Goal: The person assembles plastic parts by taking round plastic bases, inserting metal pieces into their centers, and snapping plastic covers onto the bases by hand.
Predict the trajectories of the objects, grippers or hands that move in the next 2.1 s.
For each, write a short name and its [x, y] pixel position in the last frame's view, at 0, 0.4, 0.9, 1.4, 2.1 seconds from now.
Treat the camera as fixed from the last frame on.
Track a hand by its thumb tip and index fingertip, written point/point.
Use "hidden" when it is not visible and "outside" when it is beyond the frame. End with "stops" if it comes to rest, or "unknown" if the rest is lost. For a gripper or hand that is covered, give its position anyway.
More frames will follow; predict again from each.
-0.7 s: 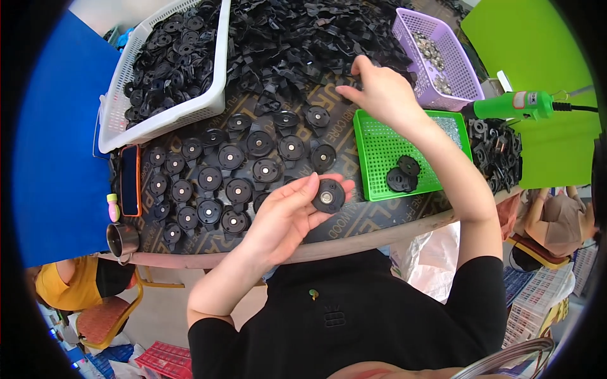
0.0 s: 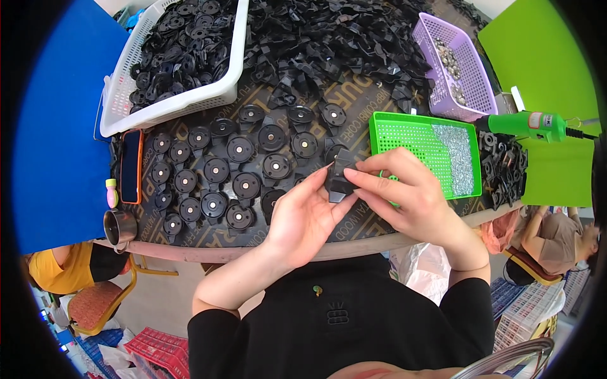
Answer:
round black plastic base with metal center: [335, 177] [338, 183] [339, 185] [336, 201] hidden
black plastic cover: [342, 176] [343, 180] [344, 180] [339, 203] hidden
left hand: [318, 170]/[343, 163] [321, 171]/[347, 161] [321, 173]/[349, 162] [323, 189]/[351, 190] [337, 218]/[346, 205]
right hand: [367, 195]/[352, 173] [367, 198]/[355, 177] [367, 197]/[355, 177] [362, 220]/[354, 205] [440, 66]/[443, 53]

